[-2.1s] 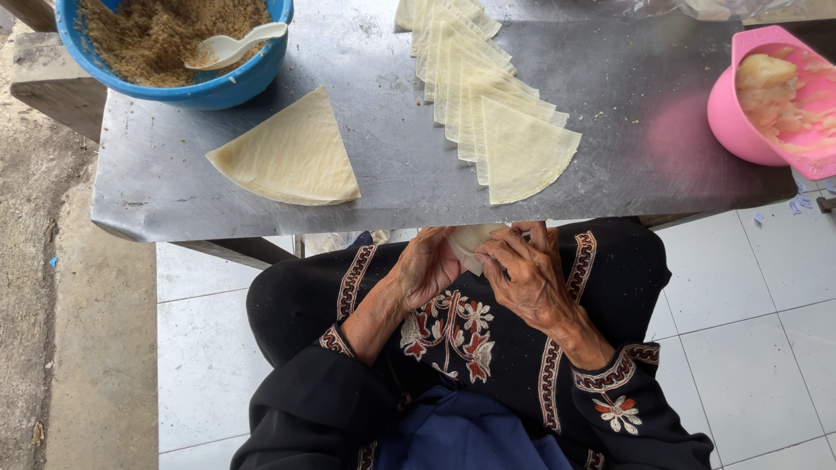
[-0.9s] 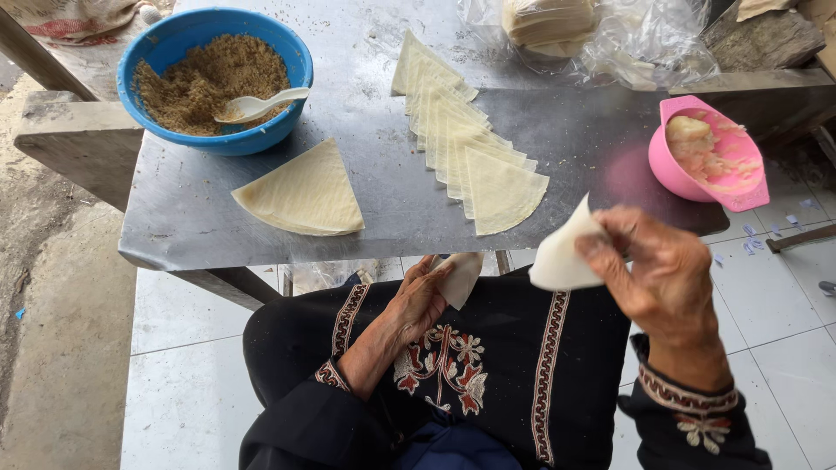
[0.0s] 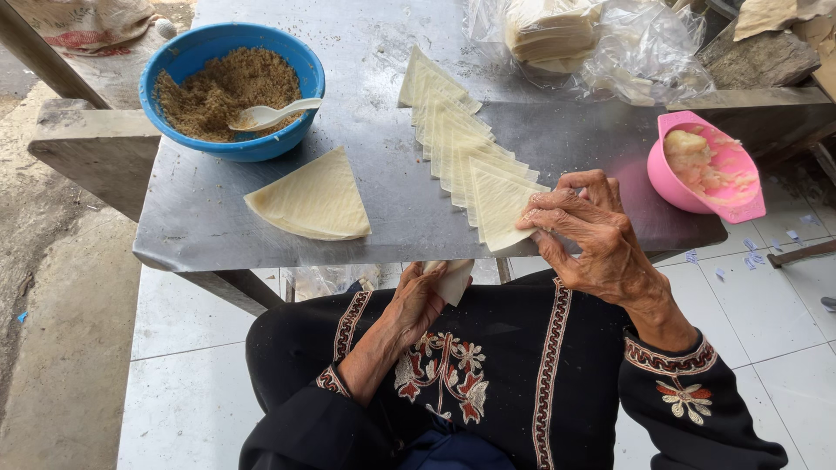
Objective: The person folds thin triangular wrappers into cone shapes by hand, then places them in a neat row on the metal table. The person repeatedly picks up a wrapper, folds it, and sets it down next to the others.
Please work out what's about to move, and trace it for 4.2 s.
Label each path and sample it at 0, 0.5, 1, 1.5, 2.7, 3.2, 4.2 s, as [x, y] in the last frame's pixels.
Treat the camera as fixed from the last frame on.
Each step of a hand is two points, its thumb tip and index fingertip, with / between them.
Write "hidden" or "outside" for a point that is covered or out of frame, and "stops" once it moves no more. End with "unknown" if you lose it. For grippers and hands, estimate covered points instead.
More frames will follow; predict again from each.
thin triangular pastry wrapper: [452, 278] [451, 279] [479, 281] [494, 295] [454, 286] [460, 285] [478, 293]
left hand: [444, 263]/[441, 259] [440, 260]/[442, 261] [464, 274]/[470, 252] [480, 292]/[486, 269] [446, 269]/[452, 266] [454, 266]/[455, 264] [466, 271]/[475, 275]
right hand: [537, 238]/[525, 222] [538, 248]/[529, 226] [511, 288]/[509, 273] [521, 292]/[517, 279] [703, 229]/[708, 190] [666, 224]/[680, 205] [516, 298]/[510, 271]

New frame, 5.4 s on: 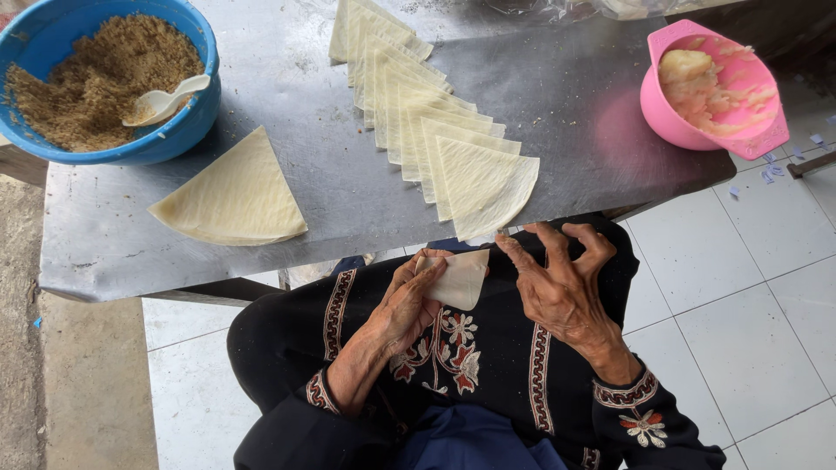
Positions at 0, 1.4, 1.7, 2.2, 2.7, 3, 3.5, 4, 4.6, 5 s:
thin triangular pastry wrapper: [458, 278] [462, 264] [469, 284] [565, 206] [499, 187] [539, 187] [580, 178] stops
left hand: [439, 261]/[450, 262] [434, 249]/[461, 239] [427, 249]/[459, 239] [436, 254]/[464, 243] [439, 259]/[465, 244] [439, 260]/[467, 248] [452, 276]/[456, 251] [453, 307]/[418, 258] [459, 227]/[425, 152] [466, 234]/[432, 156]
right hand: [527, 264]/[500, 240] [462, 305]/[450, 288] [494, 300]/[488, 285] [621, 165]/[639, 131] [542, 185]/[537, 167] [578, 190]/[575, 171] [683, 197]/[689, 146] [681, 174]/[698, 141] [669, 176]/[699, 120] [671, 186]/[721, 125]

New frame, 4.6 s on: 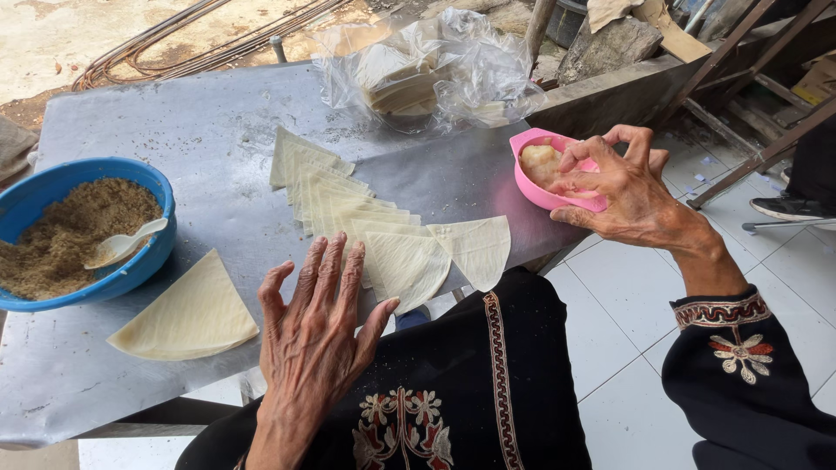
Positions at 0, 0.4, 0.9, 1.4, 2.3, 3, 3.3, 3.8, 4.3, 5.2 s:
right hand: [555, 231]/[565, 186] [560, 238]/[582, 188] [553, 229]/[564, 196] [548, 234]/[558, 200] [556, 231]/[570, 192] [564, 226]/[598, 184] [562, 226]/[589, 194] [548, 226]/[557, 189] [550, 231]/[558, 189] [561, 205]/[569, 184]

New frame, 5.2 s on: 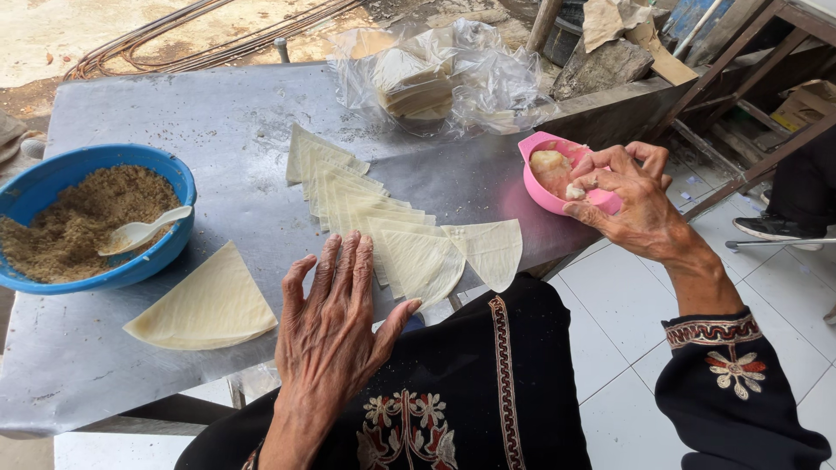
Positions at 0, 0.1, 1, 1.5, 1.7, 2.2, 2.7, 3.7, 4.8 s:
left hand: [417, 304]/[359, 241] [416, 304]/[359, 241] [429, 336]/[392, 259] [428, 338]/[395, 260] stops
right hand: [568, 216]/[576, 197] [564, 212]/[574, 193] [428, 237]/[396, 226] [417, 222]/[388, 214] [436, 238]/[390, 237] [415, 227]/[369, 227] [411, 201]/[365, 190] [422, 212]/[376, 217] [391, 193]/[352, 198]

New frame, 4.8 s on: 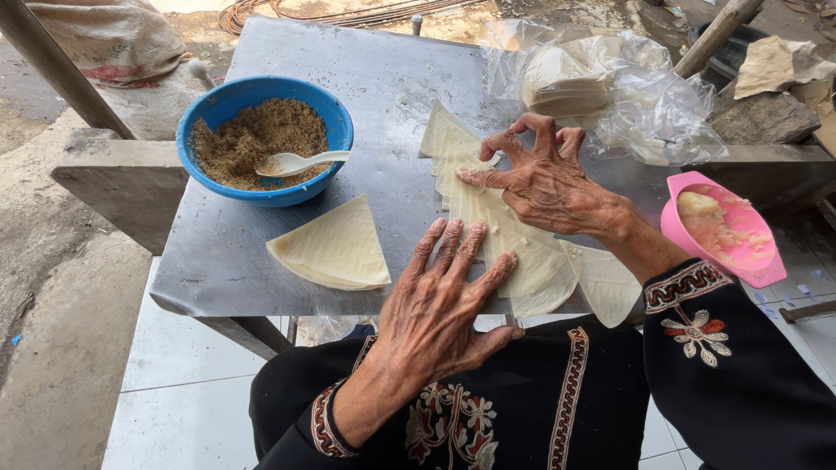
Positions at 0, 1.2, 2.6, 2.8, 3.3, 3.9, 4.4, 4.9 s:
right hand: [507, 190]/[469, 185] [543, 205]/[499, 193] [492, 181]/[469, 174] [480, 175]/[470, 172] [455, 170]/[469, 159] [456, 154]/[459, 149] [479, 135]/[457, 133] [734, 196]/[706, 188]

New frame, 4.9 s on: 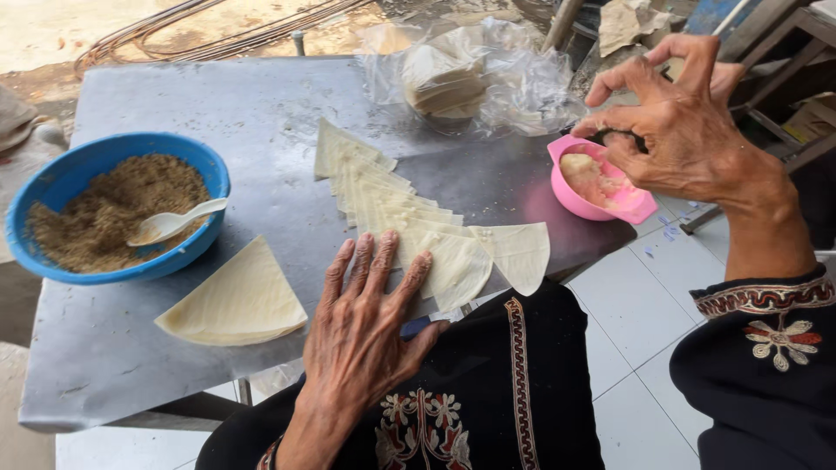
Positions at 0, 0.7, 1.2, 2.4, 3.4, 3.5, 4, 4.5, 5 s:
left hand: [443, 329]/[424, 253] [443, 331]/[420, 248] [444, 335]/[414, 251] [436, 344]/[405, 258] stops
right hand: [612, 146]/[588, 144] [617, 217]/[612, 203] [622, 243]/[613, 220] [375, 150]/[334, 134] [378, 146]/[334, 142] [373, 140]/[331, 138] [384, 126]/[349, 121] [373, 147]/[350, 140] [386, 122]/[359, 131]

